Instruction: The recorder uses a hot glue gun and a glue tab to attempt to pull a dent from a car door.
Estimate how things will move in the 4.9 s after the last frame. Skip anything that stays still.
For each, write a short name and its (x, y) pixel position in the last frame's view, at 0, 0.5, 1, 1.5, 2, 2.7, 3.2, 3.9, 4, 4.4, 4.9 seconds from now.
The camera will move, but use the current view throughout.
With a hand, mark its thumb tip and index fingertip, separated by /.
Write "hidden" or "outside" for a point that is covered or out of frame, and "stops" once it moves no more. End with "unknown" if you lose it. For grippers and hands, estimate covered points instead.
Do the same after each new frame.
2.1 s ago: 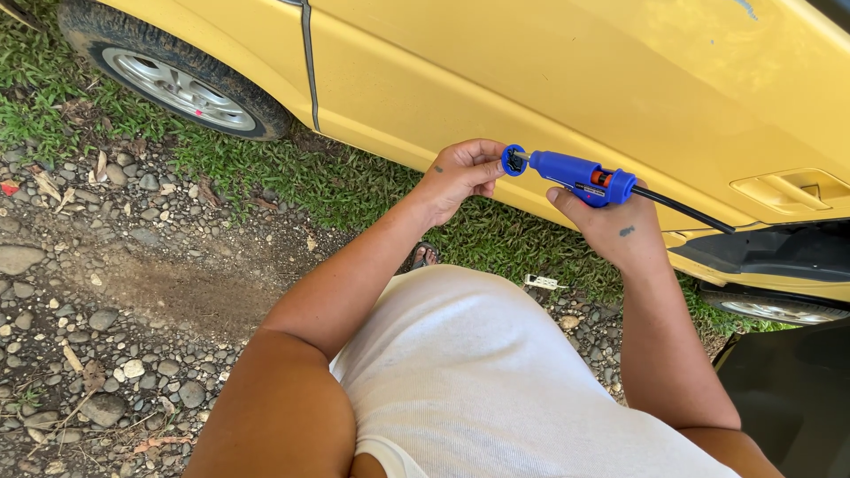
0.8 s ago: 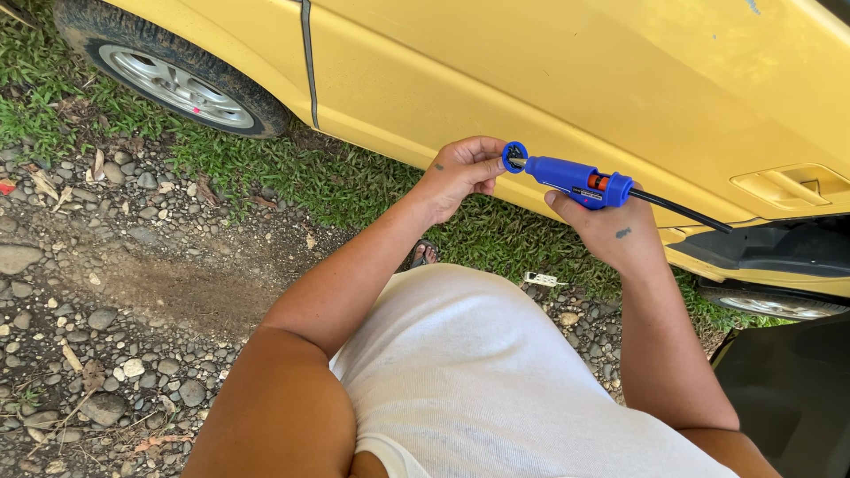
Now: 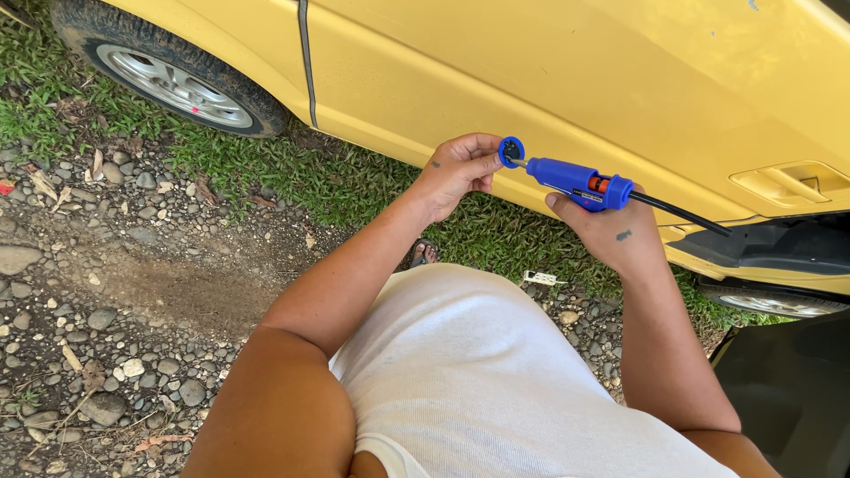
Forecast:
blue hot glue gun: (579, 183) (580, 186) (578, 185) (586, 186) (592, 182) stops
right hand: (551, 200)/(564, 196) (550, 200)/(564, 192) (550, 200)/(562, 195) (558, 199)/(571, 191) (563, 197)/(575, 191) stops

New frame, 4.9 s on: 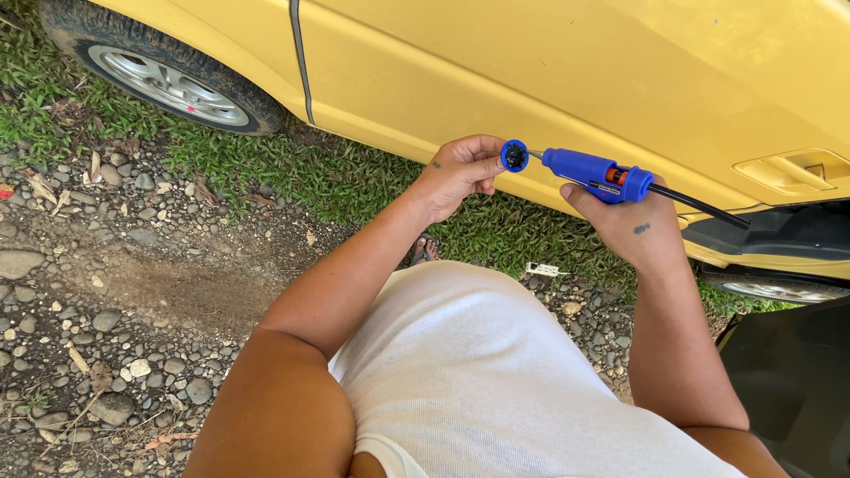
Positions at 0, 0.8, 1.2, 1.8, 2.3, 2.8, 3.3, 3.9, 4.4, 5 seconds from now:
right hand: (566, 189)/(580, 182) (566, 190)/(581, 183) (563, 188)/(578, 180) (563, 187)/(578, 182) (560, 191)/(576, 188) (560, 188)/(575, 184) (562, 190)/(578, 185) (555, 193)/(574, 197) (556, 192)/(573, 196) (554, 201)/(578, 206)

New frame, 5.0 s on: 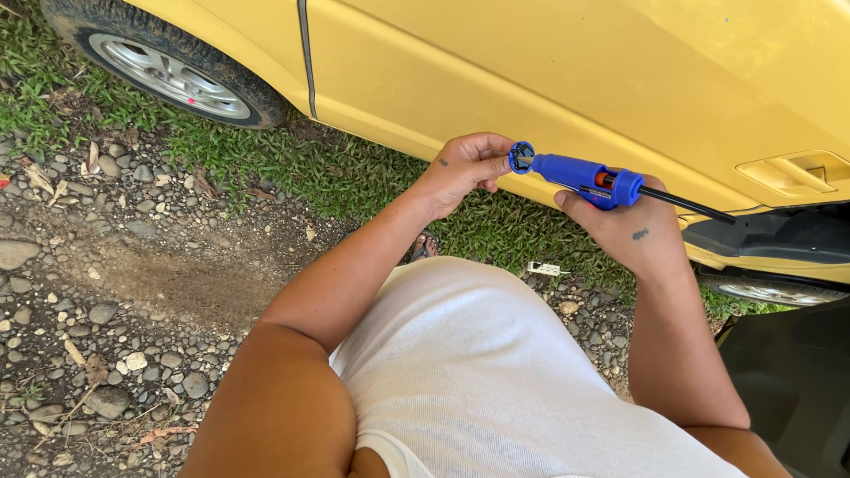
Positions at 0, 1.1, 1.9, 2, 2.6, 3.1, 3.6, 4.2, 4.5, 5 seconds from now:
blue hot glue gun: (587, 179) (588, 182) (589, 185) (590, 186) (598, 184) (596, 185) (605, 181) stops
right hand: (559, 197)/(583, 203) (561, 199)/(584, 201) (563, 201)/(583, 207) (564, 202)/(587, 208) (571, 202)/(589, 195) (568, 201)/(585, 199) (576, 198)/(595, 193) (577, 197)/(595, 193) (579, 196)/(596, 197) (582, 194)/(601, 191)

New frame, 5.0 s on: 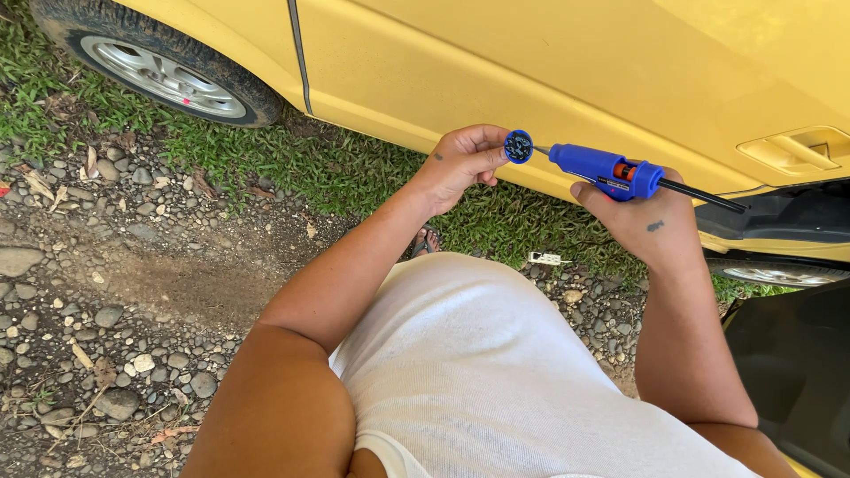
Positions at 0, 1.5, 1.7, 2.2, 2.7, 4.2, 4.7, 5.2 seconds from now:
right hand: (578, 187)/(597, 183) (573, 194)/(594, 192) (572, 193)/(592, 191) (574, 191)/(593, 191) (577, 190)/(594, 190) (566, 196)/(583, 197) (572, 197)/(586, 202) (578, 194)/(602, 201)

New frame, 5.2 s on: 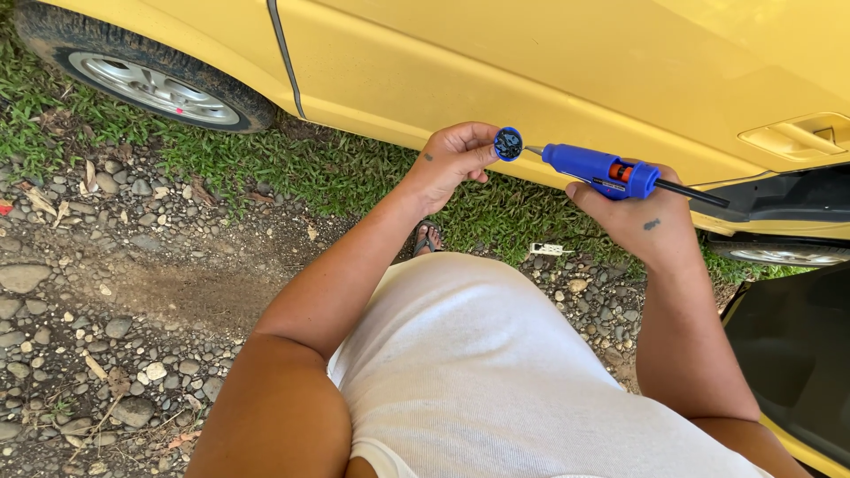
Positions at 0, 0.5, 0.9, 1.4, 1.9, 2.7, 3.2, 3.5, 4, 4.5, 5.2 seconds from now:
right hand: (571, 188)/(595, 193) (568, 179)/(586, 184) (566, 176)/(585, 182) (572, 184)/(592, 190) (560, 191)/(573, 188) (564, 188)/(579, 189) (564, 187)/(580, 189) (561, 182)/(577, 186) (571, 180)/(590, 182) (568, 180)/(579, 174) (573, 188)/(583, 173)

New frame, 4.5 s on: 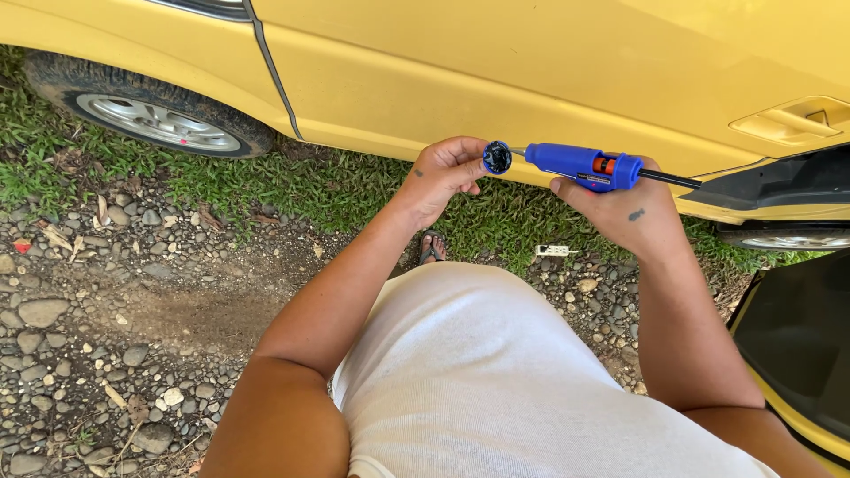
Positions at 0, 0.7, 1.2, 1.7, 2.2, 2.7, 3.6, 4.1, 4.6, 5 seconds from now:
blue hot glue gun: (583, 163) (592, 170) (597, 169) (595, 170) (580, 185) (616, 172) (593, 161) (593, 160) (584, 158) (580, 158)
round blue glue tab: (497, 158) (496, 142) (499, 132) (498, 133) (440, 75) outside outside outside outside outside
left hand: (488, 162)/(493, 153) (486, 150)/(493, 141) (490, 142)/(498, 135) (490, 143)/(499, 138) (437, 88)/(438, 78) outside outside outside outside outside
right hand: (555, 183)/(567, 176) (561, 190)/(571, 175) (564, 189)/(575, 176) (565, 190)/(575, 181) (557, 203)/(560, 197) (587, 181)/(584, 189) (567, 170)/(564, 177) (565, 171)/(564, 174) (558, 168)/(556, 169) (553, 167)/(552, 172)

